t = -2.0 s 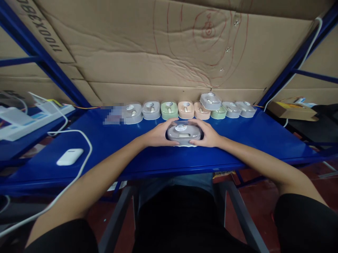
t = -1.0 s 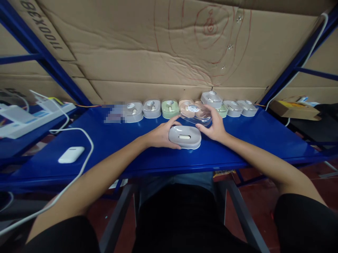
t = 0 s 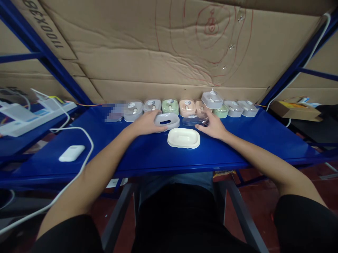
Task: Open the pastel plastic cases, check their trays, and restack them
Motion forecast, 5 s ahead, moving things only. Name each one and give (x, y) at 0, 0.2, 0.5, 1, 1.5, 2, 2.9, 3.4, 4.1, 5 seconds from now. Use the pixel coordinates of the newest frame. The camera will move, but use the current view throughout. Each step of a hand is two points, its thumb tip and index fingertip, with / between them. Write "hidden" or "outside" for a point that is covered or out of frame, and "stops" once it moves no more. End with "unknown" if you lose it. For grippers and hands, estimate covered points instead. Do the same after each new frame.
clear plastic lid with sticker: (195, 120) (196, 122) (200, 125) (198, 125) (193, 129) (182, 141) (182, 141) (191, 123) (185, 126) (185, 124)
grey slotted case shell: (167, 121) (167, 122) (167, 122) (167, 127) (167, 127) (168, 126) (168, 126) (170, 125) (184, 129) (184, 128)
cream plastic tray: (184, 138) (184, 138) (184, 138) (184, 138) (184, 138) (182, 145) (182, 145) (184, 145) (184, 145) (199, 156)
left hand: (168, 128)/(163, 114) (163, 132)/(165, 117) (168, 132)/(167, 117) (172, 126)/(169, 120) (171, 123)/(170, 118) (170, 124)/(168, 119) (168, 122)/(168, 119) (172, 138)/(171, 116) (179, 134)/(177, 110) (194, 171)/(201, 163)
right hand: (194, 127)/(198, 112) (196, 131)/(199, 118) (203, 138)/(203, 124) (197, 136)/(197, 120) (193, 144)/(188, 119) (185, 155)/(179, 131) (184, 156)/(176, 135) (190, 136)/(189, 114) (186, 140)/(183, 120) (185, 134)/(181, 118)

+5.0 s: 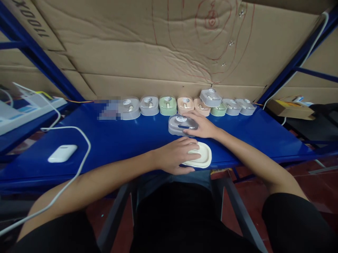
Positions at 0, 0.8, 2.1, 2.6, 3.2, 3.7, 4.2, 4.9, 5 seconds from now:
clear plastic lid with sticker: (183, 122) (191, 110) (184, 127) stops
grey slotted case shell: (182, 126) (189, 114) (184, 131) stops
cream plastic tray: (198, 155) (193, 145) (182, 138) hidden hidden hidden hidden hidden hidden
left hand: (192, 169)/(199, 161) (191, 157)/(196, 150) (175, 122)/(172, 123) (177, 122)/(167, 129) (176, 123)/(168, 129) (177, 124)/(168, 129) (178, 123)/(174, 126) (178, 124)/(177, 122) (178, 124)/(177, 122)
right hand: (183, 132)/(179, 116) (188, 126)/(190, 105) (184, 143)/(180, 118) stops

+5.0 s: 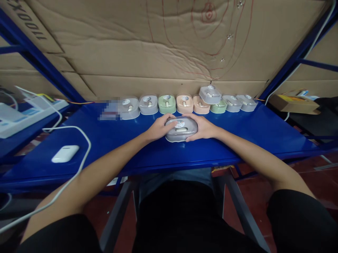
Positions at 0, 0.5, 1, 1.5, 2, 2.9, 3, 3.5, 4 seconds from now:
clear plastic lid with sticker: (182, 126) (184, 127) (220, 105) (242, 92) (245, 92) stops
grey slotted case shell: (182, 131) (184, 131) (220, 108) (241, 95) (244, 96) stops
clear plastic lid with sticker: (210, 93) (210, 93) (210, 93) (210, 93) (209, 93) (181, 116) (181, 119) (184, 121) (201, 116)
grey slotted case shell: (210, 97) (210, 97) (210, 97) (210, 97) (208, 96) (180, 121) (180, 124) (183, 127) (172, 123)
left hand: (177, 122)/(176, 121) (176, 120)/(176, 121) (172, 117)/(173, 119) (173, 120)/(173, 119) (174, 120)/(173, 120) (177, 129)/(172, 108) (178, 134)/(173, 112) (179, 139)/(177, 115) (169, 135)/(170, 115)

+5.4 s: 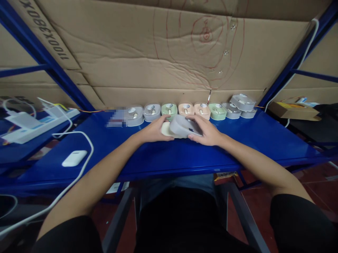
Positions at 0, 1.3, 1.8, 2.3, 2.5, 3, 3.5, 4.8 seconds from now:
clear plastic lid with sticker: (194, 126) (195, 126) (180, 141) (185, 129) (186, 128) (182, 133) (182, 133) (185, 131)
grey slotted case shell: (182, 127) (183, 144) (180, 146) (183, 134) (185, 132) (181, 137) (181, 137) (185, 135)
cream plastic tray: (167, 129) (172, 127) (172, 127) (167, 132) (184, 145) hidden hidden hidden
left hand: (174, 140)/(173, 116) (172, 137)/(172, 121) (172, 138)/(173, 124) (175, 144)/(178, 121) (181, 151)/(184, 122) (177, 150)/(180, 121) stops
right hand: (186, 138)/(182, 119) (190, 138)/(184, 116) (180, 156)/(170, 136) (186, 148)/(177, 122) (186, 142)/(179, 118) (181, 147)/(177, 125) (180, 147)/(176, 125) (189, 147)/(182, 121)

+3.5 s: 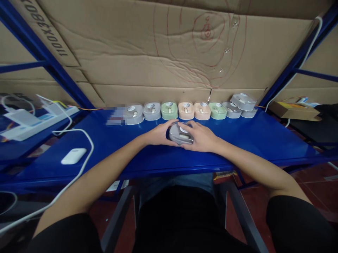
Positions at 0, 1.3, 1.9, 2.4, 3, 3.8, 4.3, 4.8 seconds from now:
clear plastic lid with sticker: (182, 132) (184, 131) (186, 126) (183, 130) (183, 130) (182, 132) (203, 101) (223, 100)
grey slotted case shell: (181, 136) (185, 134) (186, 130) (183, 135) (183, 135) (182, 135) (201, 105) (222, 103)
left hand: (177, 147)/(180, 120) (177, 147)/(180, 121) (178, 142)/(179, 120) (178, 144)/(179, 122) (179, 141)/(179, 124) (178, 142)/(180, 123) (176, 131)/(175, 111) (177, 133)/(177, 120)
right hand: (180, 146)/(176, 124) (189, 147)/(182, 121) (189, 141)/(182, 119) (186, 148)/(180, 121) (187, 143)/(179, 123) (187, 149)/(178, 123) (200, 117)/(205, 94) (217, 105)/(229, 95)

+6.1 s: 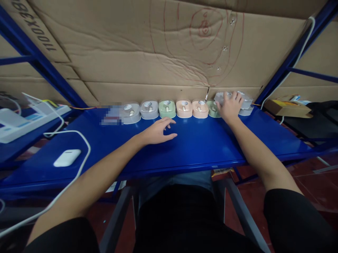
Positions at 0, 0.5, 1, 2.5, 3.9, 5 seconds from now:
clear plastic lid with sticker: (200, 106) (197, 106) (198, 117) (198, 119) (194, 121) (197, 120)
peach slotted case shell: (200, 110) (196, 111) (196, 121) (179, 129) (185, 119) (183, 140)
cream plastic tray: hidden hidden hidden (180, 139) (163, 115) (172, 123)
left hand: (176, 135)/(177, 125) (176, 135)/(176, 125) (177, 136)/(176, 122) (176, 142)/(178, 116) (171, 124)/(164, 108) (174, 132)/(170, 121)
right hand: (216, 99)/(223, 93) (191, 119)/(194, 108) (194, 123)/(197, 113) (194, 127)/(189, 116) (184, 133)/(183, 112) (194, 129)/(197, 113)

